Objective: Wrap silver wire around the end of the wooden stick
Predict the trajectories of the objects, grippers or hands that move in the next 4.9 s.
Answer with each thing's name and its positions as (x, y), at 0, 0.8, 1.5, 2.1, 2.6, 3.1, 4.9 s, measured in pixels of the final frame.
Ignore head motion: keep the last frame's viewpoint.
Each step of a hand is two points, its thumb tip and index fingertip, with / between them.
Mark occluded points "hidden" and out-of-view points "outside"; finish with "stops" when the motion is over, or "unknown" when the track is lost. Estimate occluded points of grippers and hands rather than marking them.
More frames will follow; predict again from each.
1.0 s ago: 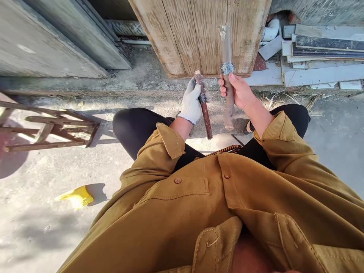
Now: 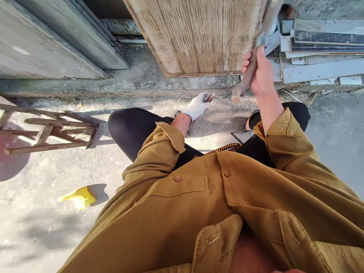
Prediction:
curved wooden stick with silver wire coil: (259, 49) (236, 78) (298, 52) (275, 47) (259, 85) (241, 91) (231, 59)
short reddish-brown stick: (209, 99) (190, 103) (200, 107) (196, 109) (198, 103) (177, 97) hidden
left hand: (210, 104)/(212, 96) (194, 84)/(195, 82) (207, 92)/(206, 88) (195, 83)/(201, 86) (192, 80)/(195, 78) (202, 86)/(203, 75) (220, 91)/(224, 84)
right hand: (255, 45)/(250, 55) (227, 68)/(235, 77) (306, 42)/(299, 47) (276, 43)/(274, 51) (263, 76)/(259, 76) (237, 89)/(236, 95) (221, 62)/(227, 63)

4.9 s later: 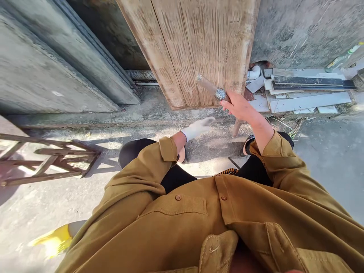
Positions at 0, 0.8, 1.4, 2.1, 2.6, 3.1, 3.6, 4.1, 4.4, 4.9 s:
curved wooden stick with silver wire coil: (225, 99) (230, 103) (238, 92) (235, 90) (236, 91) (243, 74) (253, 64) (250, 64) stops
left hand: (218, 121)/(221, 116) (216, 117)/(216, 120) (221, 116)/(219, 122) (217, 103)/(214, 109) (204, 89)/(213, 94) (224, 103)/(224, 109) (225, 106)/(225, 110) (219, 106)/(220, 104) (216, 101)/(219, 104) (220, 105)/(221, 109)
right hand: (218, 102)/(222, 102) (228, 108)/(230, 108) (232, 96)/(234, 97) (233, 85)/(233, 93) (235, 90)/(233, 94) (242, 75)/(236, 81) (255, 63)/(243, 67) (252, 65)/(230, 77) (253, 66)/(228, 76) (252, 64)/(234, 67)

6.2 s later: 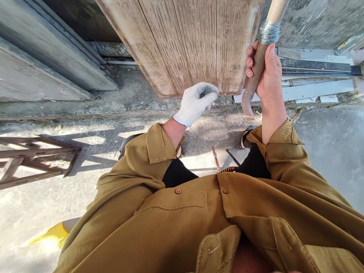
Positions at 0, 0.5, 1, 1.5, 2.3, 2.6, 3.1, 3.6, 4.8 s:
left hand: (214, 96)/(216, 93) (211, 89)/(208, 89) (212, 93)/(211, 91) (219, 97)/(216, 92) (214, 102)/(217, 99) (214, 102)/(216, 100) (215, 99)/(216, 99) (213, 99)/(217, 100) (214, 89)/(215, 89)
right hand: (269, 42)/(257, 46) (267, 42)/(256, 46) (268, 39)/(254, 46) (263, 39)/(249, 49) (262, 45)/(254, 35) (262, 45)/(252, 30) (270, 31)/(253, 44) (276, 27)/(250, 41) (274, 27)/(251, 40)

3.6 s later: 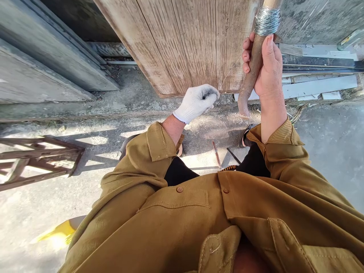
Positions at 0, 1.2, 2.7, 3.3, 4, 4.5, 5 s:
curved wooden stick with silver wire coil: (262, 36) (263, 37) (269, 35) (270, 36) (269, 40) (239, 100) (240, 117)
thin silver wire strand: (225, 79) (223, 75) (228, 69) (228, 73) hidden hidden (221, 106)
left hand: (213, 97)/(217, 98) (214, 88)/(215, 88) (214, 90)/(218, 90) (217, 85)/(220, 89) (219, 89)/(219, 93) (212, 104)/(215, 105) (208, 103)/(209, 102)
right hand: (277, 23)/(250, 38) (275, 22)/(251, 37) (289, 19)/(259, 31) (293, 11)/(261, 29) (270, 36)/(258, 45) (233, 103)/(240, 100) (242, 122)/(235, 121)

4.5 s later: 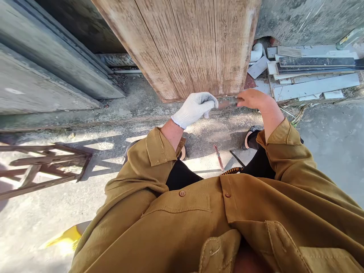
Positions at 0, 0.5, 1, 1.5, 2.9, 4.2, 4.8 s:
curved wooden stick with silver wire coil: (240, 102) (241, 118) (233, 80) (228, 79) (225, 86) (223, 98) (227, 97)
thin silver wire strand: hidden (223, 108) (223, 93) (219, 91) (216, 93) (217, 104) (219, 103)
left hand: (213, 107)/(217, 107) (209, 105)/(210, 105) (216, 104)/(218, 100) (217, 95)/(216, 94) (214, 101)/(215, 101) (218, 101)/(216, 105) (220, 101)/(219, 105)
right hand: (234, 105)/(241, 101) (244, 123)/(237, 122) (219, 88)/(227, 88) (215, 90)/(219, 85) (215, 93)/(218, 90) (217, 105)/(218, 100) (219, 105)/(223, 100)

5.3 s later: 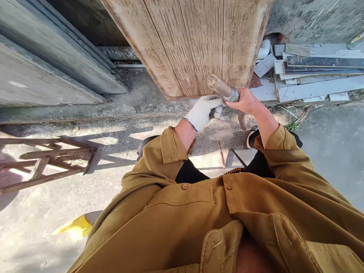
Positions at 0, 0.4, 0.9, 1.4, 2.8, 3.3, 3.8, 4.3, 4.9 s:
curved wooden stick with silver wire coil: (233, 96) (234, 95) (232, 96) hidden (233, 93) (237, 90) (242, 88) (237, 125) (262, 67)
thin silver wire strand: (224, 101) (224, 99) (224, 100) (223, 98) (224, 97) (225, 94) (230, 97) hidden hidden
left hand: (227, 101)/(223, 103) (228, 103)/(223, 104) (222, 108)/(221, 107) (224, 102)/(221, 101) (219, 102)/(221, 101) (219, 100)/(221, 100) (219, 106)/(222, 107) (221, 117)/(221, 119) (231, 120)/(229, 121)

